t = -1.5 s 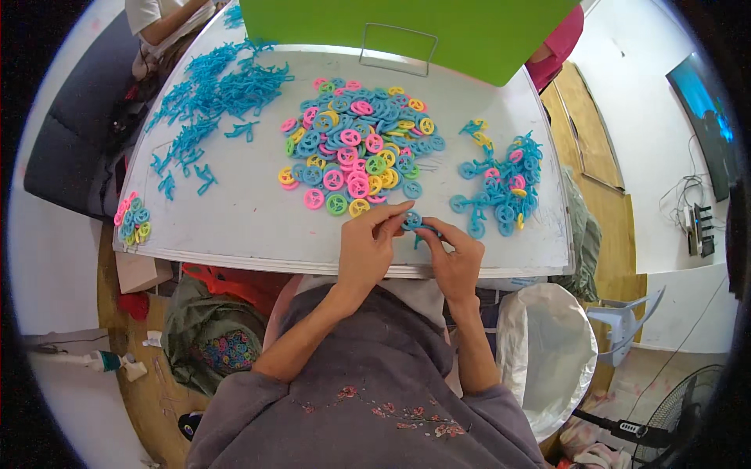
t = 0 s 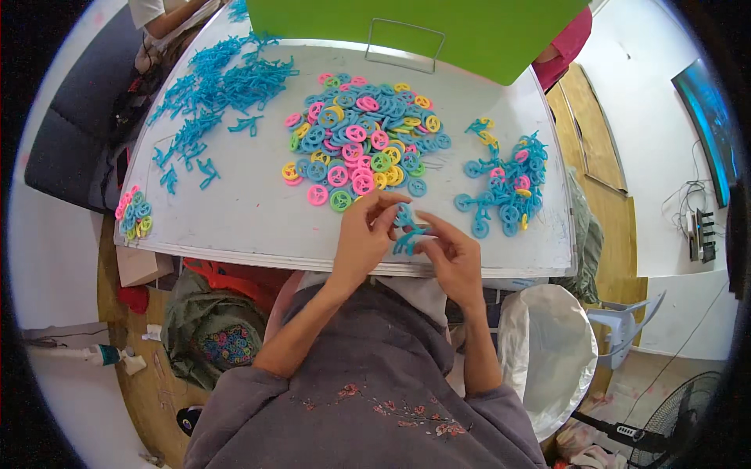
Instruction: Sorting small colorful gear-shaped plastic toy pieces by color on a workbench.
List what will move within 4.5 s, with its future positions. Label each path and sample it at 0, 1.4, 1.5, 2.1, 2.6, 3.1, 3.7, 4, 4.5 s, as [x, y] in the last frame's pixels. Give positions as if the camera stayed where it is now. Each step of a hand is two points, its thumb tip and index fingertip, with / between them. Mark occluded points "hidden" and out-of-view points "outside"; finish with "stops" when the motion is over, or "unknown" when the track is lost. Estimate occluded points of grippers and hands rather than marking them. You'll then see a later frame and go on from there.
blue toy bicycle frame: [407, 239] [447, 218] [447, 218] [438, 212] [428, 211] [415, 211] [416, 213] [406, 210] [427, 203]
blue toy wheel: [404, 217] hidden hidden [438, 231] [436, 236] [424, 234] [417, 230] [414, 228] [441, 222]
blue toy wheel: hidden [427, 211] [424, 212] [421, 202] [413, 210] [399, 209] [397, 213] [383, 207] [405, 209]
left hand: [399, 212]/[408, 204] [428, 209]/[423, 198] [425, 211]/[422, 205] [415, 203]/[421, 193] [405, 202]/[414, 193] [389, 206]/[395, 202] [392, 208]/[393, 200] [386, 209]/[385, 196] [388, 200]/[400, 190]
right hand: [417, 241]/[417, 228] [454, 220]/[455, 213] [450, 222]/[452, 215] [444, 215]/[438, 215] [431, 209]/[425, 218] [422, 207]/[414, 215] [417, 215]/[415, 212] [415, 228]/[413, 211] [446, 222]/[446, 203]

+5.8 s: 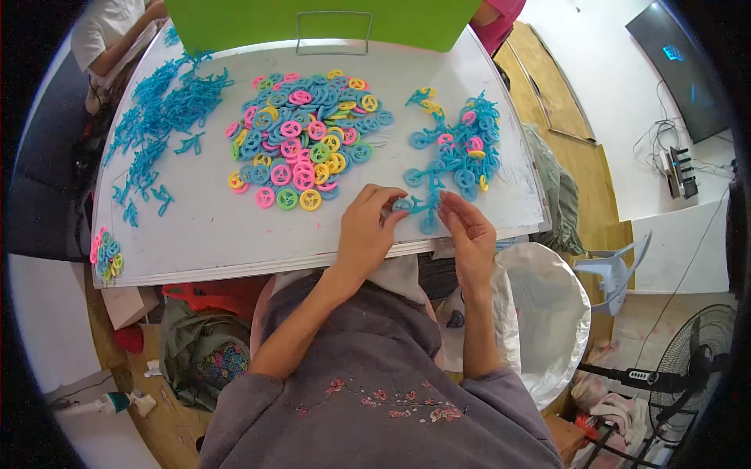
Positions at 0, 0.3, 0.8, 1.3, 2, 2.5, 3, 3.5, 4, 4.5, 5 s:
blue toy bicycle frame: [421, 208] [418, 208] [422, 207] [475, 197] stops
blue toy wheel: [428, 225] [425, 226] [457, 217] [488, 208] stops
blue toy wheel: [402, 208] [398, 210] [402, 208] [466, 209] stops
blue toy bicycle frame: [162, 198] [162, 198] [162, 198] [162, 198] [164, 198] [178, 203] [335, 231] [353, 208] [357, 222] [357, 219] [349, 215]
blue toy wheel: hidden hidden hidden hidden hidden hidden hidden [306, 208] [331, 226] [330, 219] [332, 212]
left hand: [404, 216]/[403, 195] [398, 214]/[398, 197] [398, 213]/[392, 196] [298, 207]/[288, 183] [182, 212]/[170, 200] [182, 212]/[178, 202] [275, 204]/[273, 192] [302, 213]/[302, 197] [330, 226]/[333, 214] [331, 226]/[333, 209] [329, 212]/[331, 200]
right hand: [448, 214]/[447, 194] [443, 216]/[447, 195] [431, 221]/[439, 195] [495, 203]/[509, 191] [422, 225]/[421, 216] [367, 240]/[361, 231] [328, 244]/[328, 228] [345, 215]/[346, 204] [347, 229]/[349, 220] [347, 226]/[351, 219] [354, 216]/[354, 200]

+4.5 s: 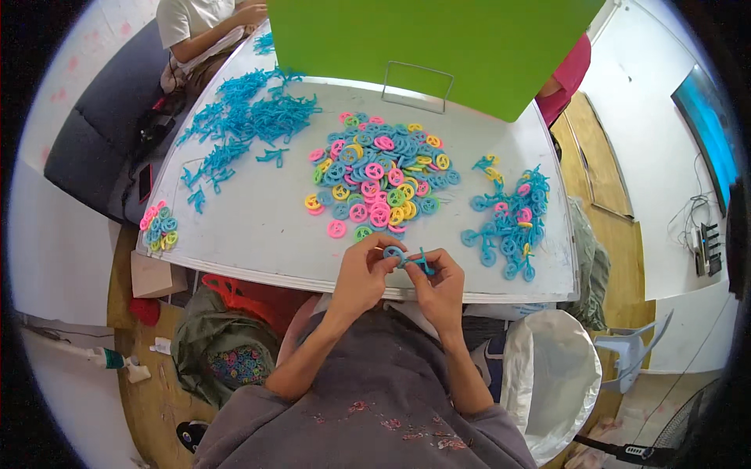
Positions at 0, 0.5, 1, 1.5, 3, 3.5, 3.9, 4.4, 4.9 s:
blue toy bicycle frame: [418, 261] [412, 256] [409, 257] [410, 256] [400, 254] [400, 261] [407, 255] [409, 253] [408, 248]
blue toy wheel: [393, 257] [398, 251] [402, 250] [401, 246] hidden hidden hidden [414, 269] hidden
blue toy wheel: hidden hidden hidden hidden [377, 250] [384, 255] [394, 255] [395, 253] [397, 248]
left hand: [393, 263]/[398, 249] [395, 250]/[399, 240] [396, 246]/[398, 238] [391, 243]/[396, 237] [372, 241]/[371, 240] [379, 244]/[380, 242] [381, 248]/[382, 245] [376, 249]/[379, 249] [380, 248]/[386, 241]
right hand: [406, 266]/[411, 261] [415, 259]/[417, 244] [410, 259]/[411, 250] [409, 254]/[407, 249] [411, 256]/[409, 246] [416, 264]/[408, 251] [416, 259]/[412, 252] [411, 252]/[407, 248] [417, 253]/[420, 244]

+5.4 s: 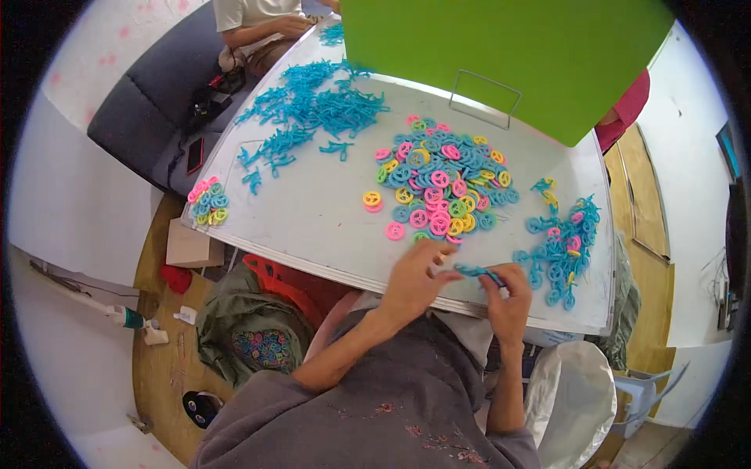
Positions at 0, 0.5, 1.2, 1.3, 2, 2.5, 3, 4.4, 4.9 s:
blue toy bicycle frame: [481, 273] [534, 266] stops
blue toy wheel: [465, 270] [523, 263] stops
blue toy bicycle frame: [337, 148] [336, 148] [462, 268] [471, 264] [452, 259] [450, 267] [445, 270] [461, 251] [455, 256]
pink toy wheel: [395, 231] [395, 231] [395, 231] [395, 232] [389, 238] [426, 255] [421, 258] [437, 248] [437, 251]
left hand: [445, 263]/[445, 249] [332, 158]/[328, 146] [425, 267]/[433, 260] [410, 245]/[410, 234] [389, 234]/[388, 225] [424, 253]/[421, 250] [421, 251]/[417, 254] [428, 247]/[434, 246] [419, 250]/[432, 244]
right hand: [483, 280]/[488, 272] [539, 268]/[553, 257] [447, 273]/[449, 263] [454, 270]/[457, 259] [444, 266]/[448, 257] [443, 272]/[443, 262] [443, 275]/[442, 266] [449, 253]/[453, 254] [450, 259]/[453, 258]

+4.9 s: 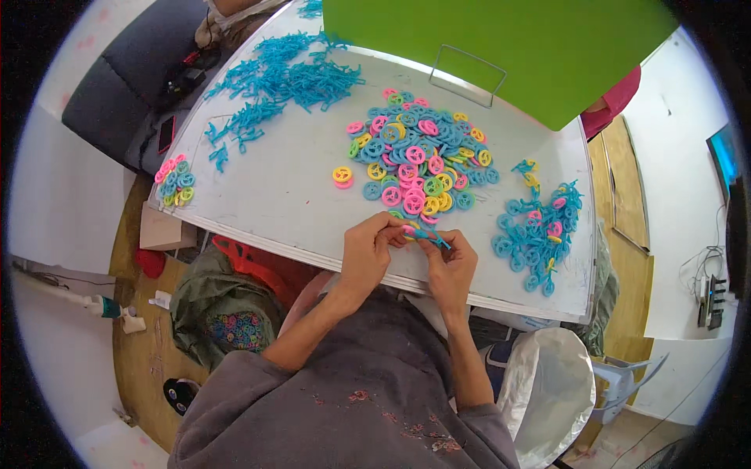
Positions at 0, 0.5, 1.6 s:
pink toy wheel: [410, 231] [412, 235] [429, 221]
left hand: [391, 229]/[405, 223] [413, 239]/[415, 225] [380, 193]/[379, 183]
right hand: [424, 239]/[427, 239] [436, 231]/[445, 216] [440, 233]/[436, 225]

